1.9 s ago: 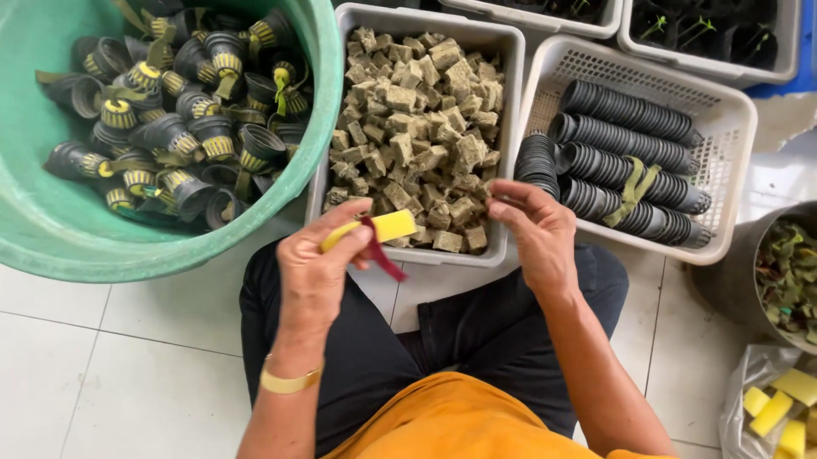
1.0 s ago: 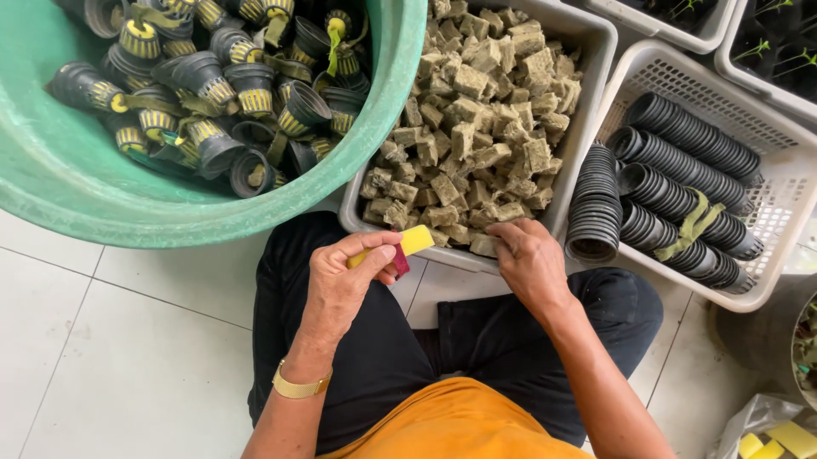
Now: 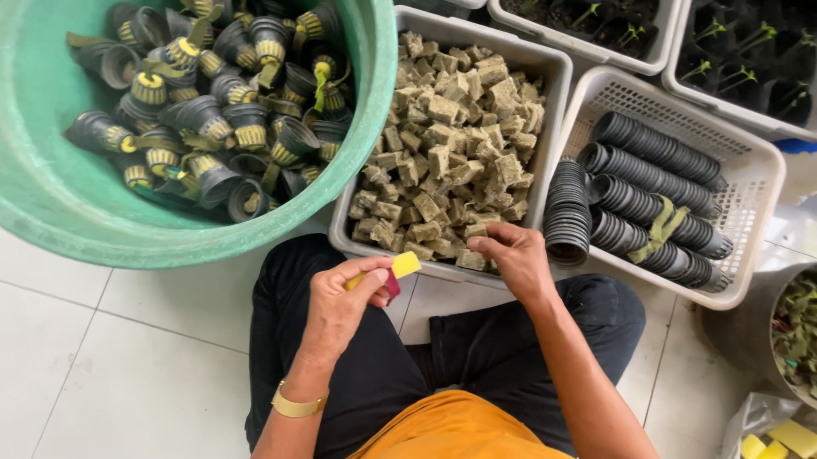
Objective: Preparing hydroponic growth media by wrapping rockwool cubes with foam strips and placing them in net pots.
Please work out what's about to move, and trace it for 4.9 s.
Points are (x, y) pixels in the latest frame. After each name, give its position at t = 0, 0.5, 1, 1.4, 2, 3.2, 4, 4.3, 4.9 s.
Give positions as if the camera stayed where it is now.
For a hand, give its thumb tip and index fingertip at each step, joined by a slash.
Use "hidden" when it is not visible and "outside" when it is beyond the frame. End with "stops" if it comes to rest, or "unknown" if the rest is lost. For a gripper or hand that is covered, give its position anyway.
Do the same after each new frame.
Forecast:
yellow foam strip: (388, 270) (391, 272) (421, 256) (455, 255) (496, 312) (528, 320) (517, 328) (496, 312) (511, 332)
red fabric wick: (391, 286) (394, 287) (421, 300) (445, 312) (486, 333) (541, 328) hidden hidden hidden
rockwool cube: hidden hidden (470, 240) (474, 257) (499, 300) (537, 329) (517, 306) (511, 300) (515, 313)
left hand: (385, 274)/(392, 263) (384, 275)/(393, 264) (425, 266)/(428, 250) (462, 268)/(465, 248) (471, 286)/(481, 292) (522, 336)/(527, 310) (506, 333)/(514, 300) (485, 326)/(495, 285) (495, 340)/(507, 302)
right hand: (474, 243)/(475, 234) (454, 229)/(469, 218) (480, 252)/(480, 226) (493, 275)/(495, 249) (515, 287)/(498, 270) (555, 343)/(540, 317) (539, 312)/(526, 304) (531, 306)/(518, 300) (528, 314)/(521, 281)

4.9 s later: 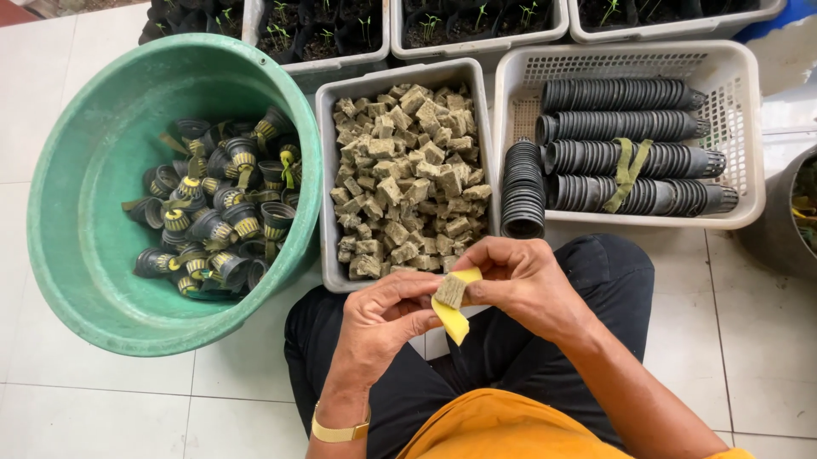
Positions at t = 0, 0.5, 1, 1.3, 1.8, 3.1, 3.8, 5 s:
yellow foam strip: (451, 310) (456, 317) (447, 325) (452, 325) (443, 301) (588, 259) (602, 269) (552, 284)
red fabric wick: hidden hidden hidden hidden hidden (566, 250) (575, 258) (519, 275)
rockwool cube: (451, 292) (447, 293) (441, 300) (441, 305) (440, 290) (603, 254) (624, 266) (576, 281)
black net pot: (522, 226) (522, 226) (522, 226) (522, 226) (522, 226) (522, 226) (518, 225) (519, 274)
left hand: (439, 320)/(440, 284) (446, 318)/(439, 279) (433, 324)/(438, 289) (445, 331)/(445, 297) (443, 308)/(438, 282) (506, 223)/(500, 222) (503, 224)/(500, 221) (499, 273)/(494, 265)
right hand: (461, 289)/(450, 262) (461, 293)/(460, 283) (464, 309)/(458, 293) (462, 310)/(461, 308) (460, 303)/(454, 288) (609, 271)/(612, 248) (624, 284)/(632, 260) (573, 305)/(583, 266)

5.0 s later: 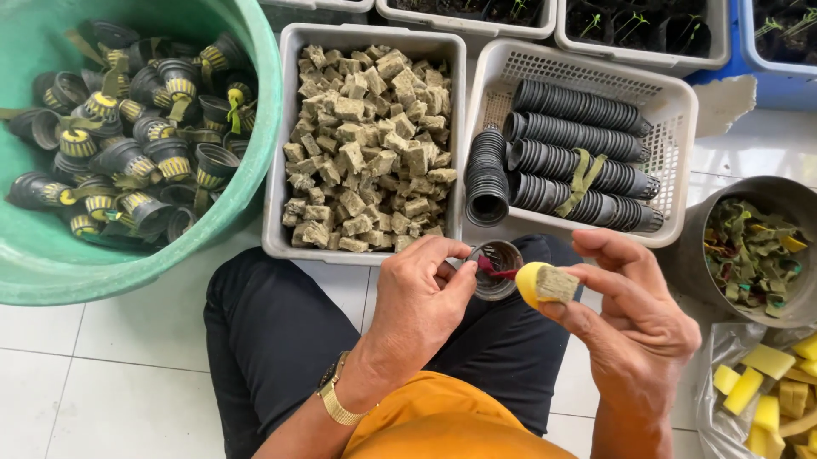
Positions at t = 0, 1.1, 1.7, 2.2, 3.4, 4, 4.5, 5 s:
yellow foam strip: (530, 284) (517, 258) (512, 279) (521, 272) (491, 268) (492, 265) (489, 272) (495, 288)
red fabric wick: (498, 270) (490, 263) (487, 269) (490, 267) hidden (471, 269) (471, 275) hidden
rockwool cube: (554, 284) (530, 266) (535, 275) (544, 269) (493, 261) hidden hidden hidden
black net pot: (494, 269) (495, 268) (494, 262) (491, 263) (500, 263) (509, 262) (506, 270) (511, 288)
left hand: (475, 266)/(470, 256) (476, 264)/(472, 258) (473, 258)/(469, 252) (470, 259)/(467, 252) (479, 264)/(477, 253) (461, 274)/(465, 259) (487, 297)/(490, 244) (489, 312)/(498, 269)
right hand: (547, 308)/(564, 270) (524, 285)/(544, 255) (526, 299)/(542, 267) (537, 293)/(554, 259) (499, 278)/(504, 258) (535, 268)/(521, 264) (532, 277)/(519, 269) (509, 295)/(502, 277)

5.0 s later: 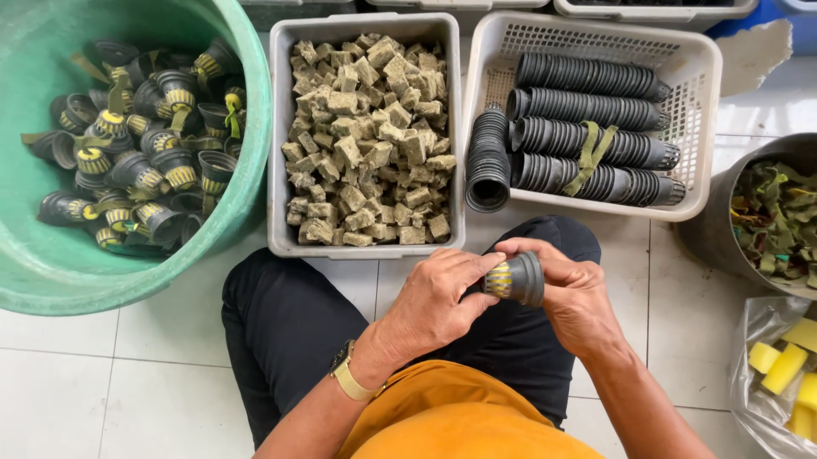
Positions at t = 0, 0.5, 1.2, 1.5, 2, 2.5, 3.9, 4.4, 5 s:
yellow foam strip: (499, 279) (496, 281) (480, 287) (489, 292) (473, 262) hidden (496, 265) (435, 258) (84, 61)
red fabric wick: hidden hidden hidden hidden hidden hidden (477, 289) (438, 303) (168, 111)
rockwool cube: hidden hidden (490, 272) (495, 285) (462, 271) (480, 286) hidden hidden hidden
black net pot: (516, 278) (514, 281) (497, 280) (504, 293) (469, 277) (489, 291) (506, 255) (447, 243) (74, 47)
left hand: (493, 305)/(499, 260) (497, 306)/(508, 259) (480, 298)/(487, 254) (490, 303)/(504, 262) (475, 284)/(481, 250) (478, 291)/(493, 256) (486, 291)/(481, 248) (438, 272)/(430, 240) (201, 178)/(164, 173)
right hand: (515, 285)/(507, 266) (518, 282)/(506, 274) (513, 347)/(514, 299) (487, 349)/(495, 299) (487, 343)/(495, 299) (472, 333)/(495, 276) (532, 263)/(533, 252) (515, 276)/(517, 245) (542, 269)/(542, 251)

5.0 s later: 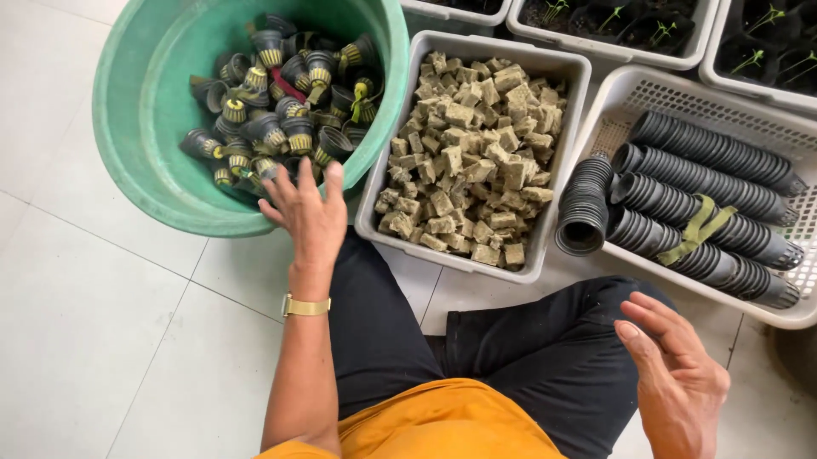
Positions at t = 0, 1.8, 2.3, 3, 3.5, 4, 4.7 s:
olive green fabric wick: (700, 218) (720, 224) (760, 215) (673, 278) (593, 336) (583, 323) (757, 414)
olive green fabric wick: (697, 237) (713, 249) (756, 257) (718, 256) stops
yellow foam strip: hidden hidden hidden hidden hidden outside (766, 380)
right hand: (626, 326)/(630, 308) (722, 234)/(731, 247) (776, 243)/(771, 248) (700, 336)/(694, 328) outside outside outside

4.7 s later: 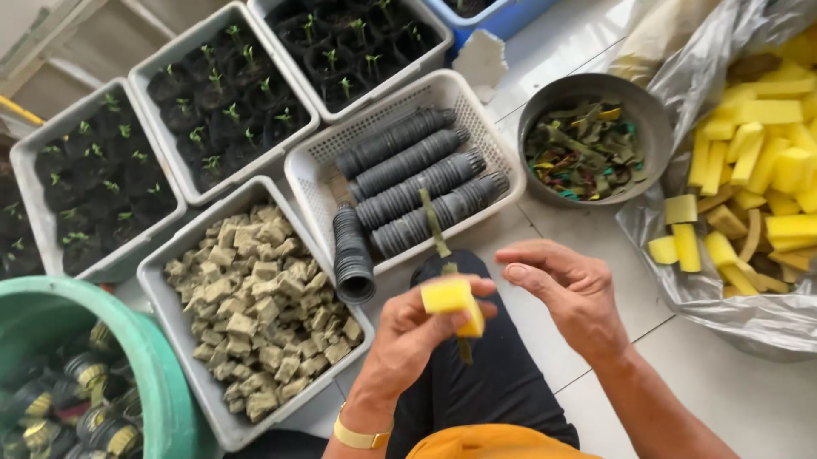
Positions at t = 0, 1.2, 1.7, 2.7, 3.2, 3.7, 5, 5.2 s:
olive green fabric wick: (461, 334) (427, 381) (361, 351) (345, 350) (349, 346) (341, 366) (326, 411) (307, 436)
yellow foam strip: (452, 305) (381, 345) (349, 351) (326, 326) (332, 327) (317, 338) (312, 390) (293, 420)
left hand: (465, 314)/(479, 285) (409, 370)/(394, 323) (370, 374)/(354, 328) (323, 322)/(338, 316) (334, 336)/(344, 312) (330, 333)/(342, 314) (322, 386)/(319, 369) (297, 418)/(288, 399)
right hand: (510, 280)/(499, 260) (412, 340)/(406, 329) (382, 342)/(374, 336) (332, 298)/(328, 292) (340, 297)/(333, 287) (340, 329)/(314, 325) (317, 378)/(317, 368) (299, 400)/(297, 391)

